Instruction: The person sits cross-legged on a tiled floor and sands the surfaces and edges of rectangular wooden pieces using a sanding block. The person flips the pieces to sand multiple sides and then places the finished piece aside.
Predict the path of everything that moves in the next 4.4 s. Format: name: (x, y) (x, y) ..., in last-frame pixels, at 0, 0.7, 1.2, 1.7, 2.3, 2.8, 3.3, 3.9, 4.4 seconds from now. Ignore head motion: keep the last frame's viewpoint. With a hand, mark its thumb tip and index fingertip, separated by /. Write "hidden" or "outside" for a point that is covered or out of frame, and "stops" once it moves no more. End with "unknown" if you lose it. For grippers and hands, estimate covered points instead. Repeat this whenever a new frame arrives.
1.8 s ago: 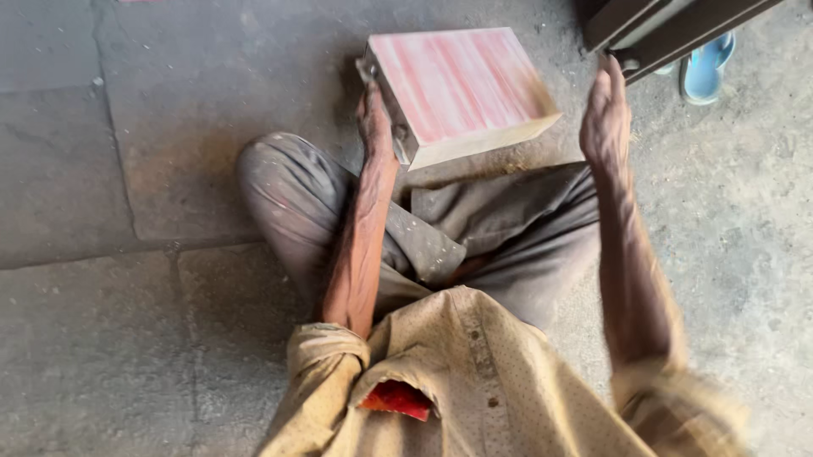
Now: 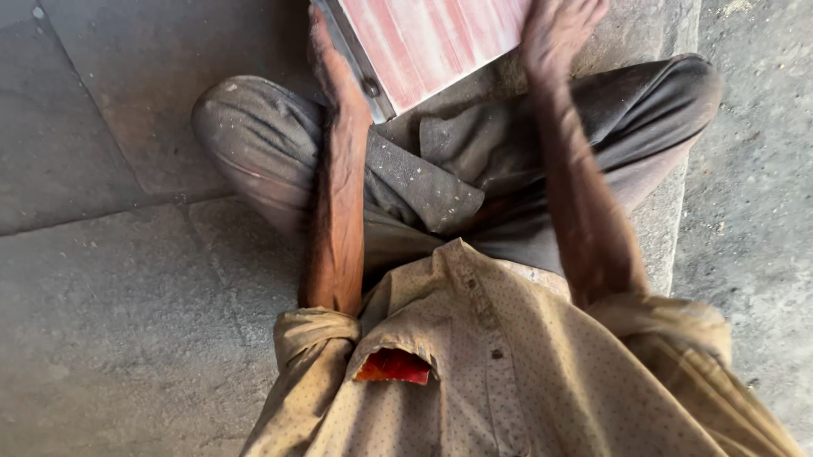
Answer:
pink-streaked rectangular drawer-like piece: (426, 38) (430, 28) (438, 26) (454, 30) (423, 31) (454, 8) outside outside outside
small grey-brown sanding block: hidden (382, 91) (369, 86) (353, 80) (393, 65) (430, 51) hidden hidden hidden
left hand: (314, 22)/(316, 10) (306, 25)/(333, 9) (320, 24)/(324, 1) (319, 23)/(330, 10) (310, 26)/(334, 11) (324, 7)/outside (297, 21)/outside (297, 14)/outside (311, 14)/outside
right hand: outside (388, 128)/(398, 92) (465, 88)/(444, 60) (376, 108)/(407, 51) (413, 127)/(446, 74) (444, 122)/(461, 52) (331, 117)/(327, 23) (285, 27)/outside (292, 46)/outside

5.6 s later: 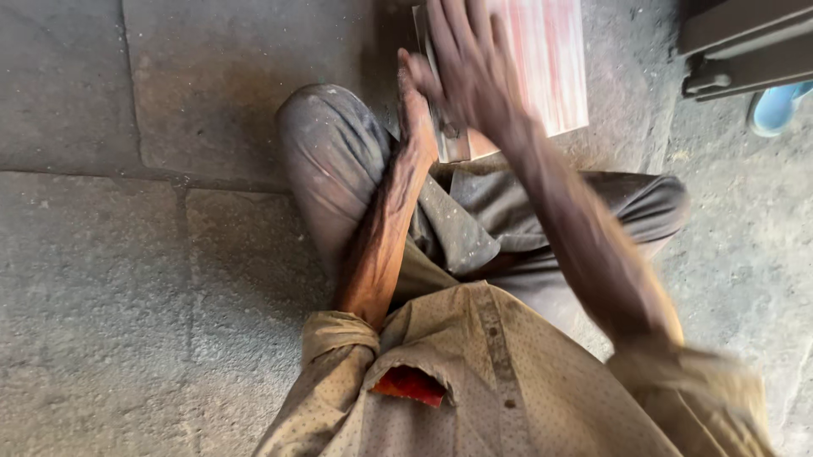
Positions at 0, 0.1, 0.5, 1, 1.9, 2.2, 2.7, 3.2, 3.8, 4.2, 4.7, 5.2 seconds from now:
pink-streaked rectangular drawer-like piece: (518, 66) (510, 63) (527, 66) (527, 69) (527, 74) (516, 66) (527, 63) (647, 99) (674, 117) (683, 122) (683, 130) (671, 119)
small grey-brown sanding block: hidden hidden hidden hidden hidden hidden hidden (662, 172) (714, 182) (700, 186) (720, 140) (730, 139)
left hand: (404, 61)/(436, 43) (403, 55)/(444, 41) (411, 52)/(452, 43) (409, 55)/(450, 41) (415, 58)/(450, 42) (408, 50)/(449, 38) (427, 36)/(458, 31) (649, 33)/(644, 23) (688, 54)/(679, 48) (708, 64)/(696, 54) (722, 67)/(704, 47) (709, 64)/(705, 51)
right hand: (413, 73)/(436, 19) (422, 144)/(449, 69) (419, 74)/(444, 10) (416, 60)/outside (430, 109)/(452, 45) (432, 160)/(456, 88) (449, 127)/(473, 58) (613, 236)/(643, 184) (644, 227)/(669, 182) (654, 235)/(668, 187) (701, 166)/(741, 99) (702, 202)/(703, 136)

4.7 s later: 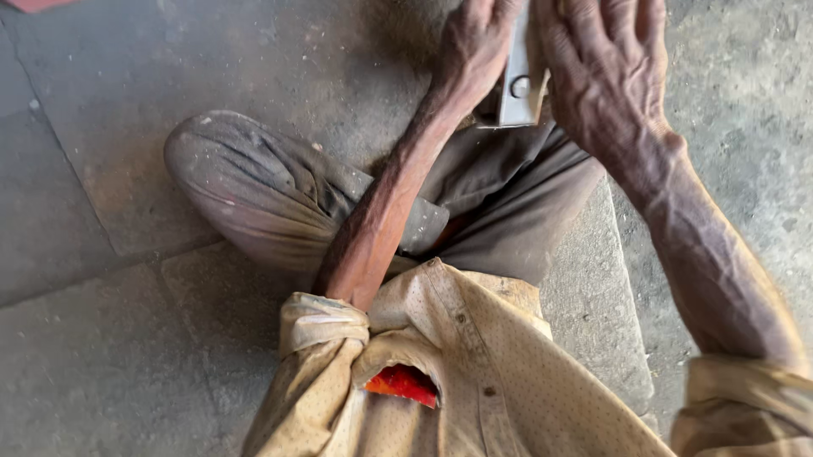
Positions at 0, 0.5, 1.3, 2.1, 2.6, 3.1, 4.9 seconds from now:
pink-streaked rectangular drawer-like piece: (521, 61) (521, 53) (511, 50) (499, 48) (507, 47) (497, 52) (487, 63)
small grey-brown sanding block: (539, 57) (542, 53) (549, 46) outside hidden hidden hidden
left hand: outside outside outside outside outside outside (477, 5)/outside
right hand: (542, 87)/(529, 14) (546, 121)/(510, 62) (545, 125)/(505, 72) (568, 53)/outside (576, 5)/outside outside (581, 31)/outside

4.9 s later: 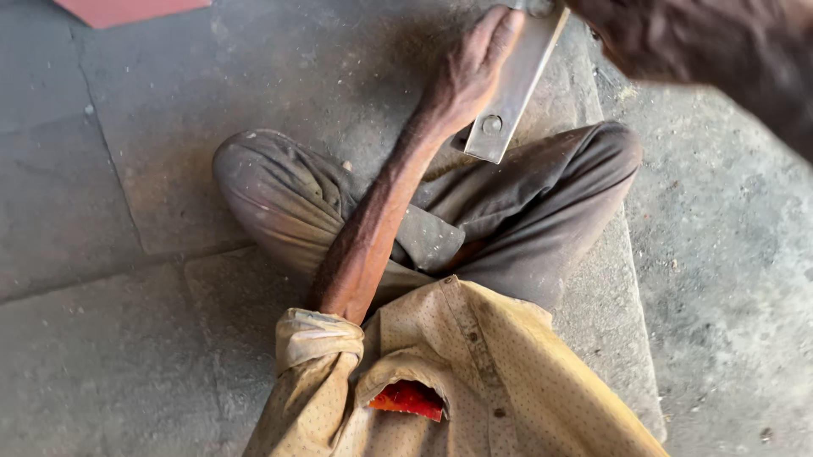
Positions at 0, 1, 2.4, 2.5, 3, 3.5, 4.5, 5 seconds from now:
pink-streaked rectangular drawer-like piece: (518, 79) (524, 86) (503, 89) (497, 73) (503, 118) (441, 84) (392, 72) (396, 73)
small grey-brown sanding block: hidden (546, 162) (525, 153) (527, 156) (535, 170) (542, 183) hidden hidden
left hand: (512, 25)/(523, 10) (489, 71)/(512, 65) (467, 91)/(468, 67) (479, 99)/(486, 77) (475, 88)/(496, 74) (377, 70)/(384, 49) (316, 90)/(328, 86) (315, 89)/(326, 87)
right hand: (612, 49)/(580, 4) (569, 156)/(555, 152) (536, 141)/(529, 135) (518, 111)/(520, 105) (521, 92)/(528, 113) (564, 192)/(548, 172) (361, 126)/(327, 80) (341, 137)/(309, 94)

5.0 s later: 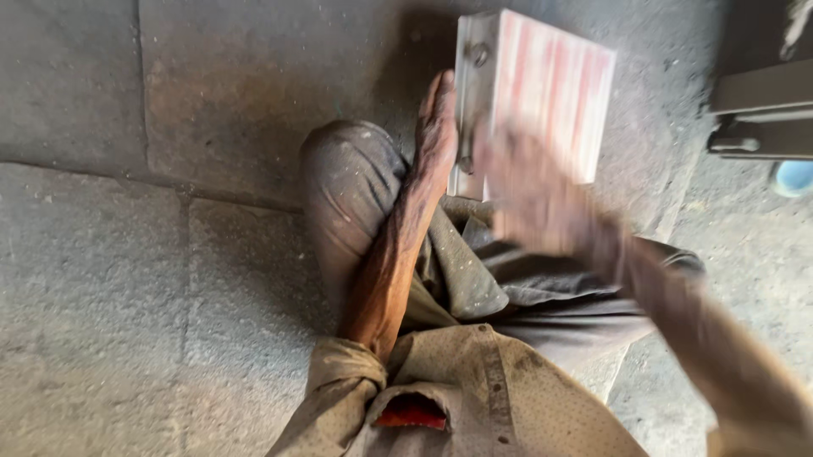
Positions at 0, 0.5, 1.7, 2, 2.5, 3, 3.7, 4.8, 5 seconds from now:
pink-streaked rectangular drawer-like piece: (533, 104) (531, 108) (529, 128) (528, 108) (523, 119) (514, 123) (523, 132) (512, 145) (509, 138)
small grey-brown sanding block: hidden hidden (496, 51) (498, 105) (502, 182) hidden hidden hidden hidden
left hand: (446, 79)/(445, 71) (445, 81)/(444, 74) (442, 84)/(445, 77) (440, 84)/(437, 77) (436, 85)/(432, 76) (435, 93)/(426, 84) (439, 98)/(441, 92) (436, 108)/(424, 128) (434, 106)/(421, 122)
right hand: (472, 168)/(461, 106) (489, 204)/(479, 144) (481, 110)/(487, 29) (485, 189)/(472, 140) (496, 269)/(501, 209) (550, 168)/(574, 126) (493, 155)/(517, 105) (541, 83)/(572, 44) (480, 124)/(497, 74)

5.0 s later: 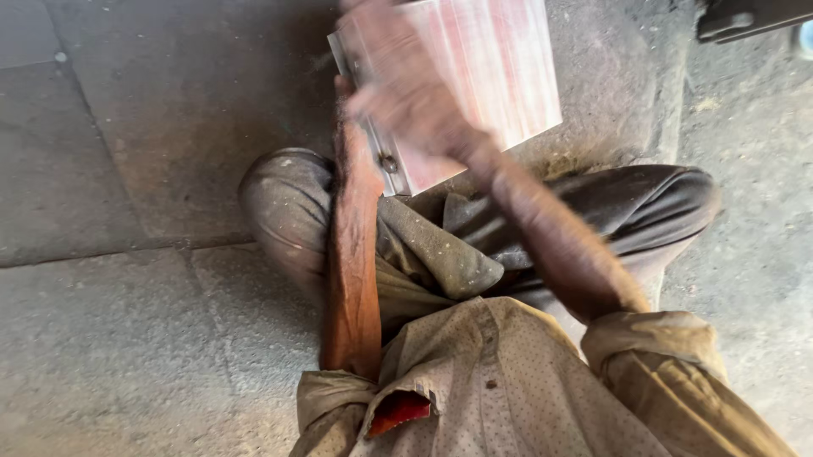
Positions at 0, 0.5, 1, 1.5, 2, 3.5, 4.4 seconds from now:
pink-streaked rectangular drawer-like piece: (451, 86) (444, 91) (440, 91) (443, 94) (447, 86) (440, 90) (431, 92)
left hand: (343, 82)/(351, 95) (335, 83)/(354, 82) (339, 83)/(346, 90) (337, 83)/(357, 80) (342, 84)/(361, 81) (338, 90)/(339, 91) (323, 77)/(326, 72)
right hand: (393, 95)/(393, 27) (431, 77)/(437, 13) (462, 83)/(473, 23) (501, 114)/(516, 74) (466, 84)/(498, 42) (401, 94)/(423, 24) (491, 73)/(527, 38)

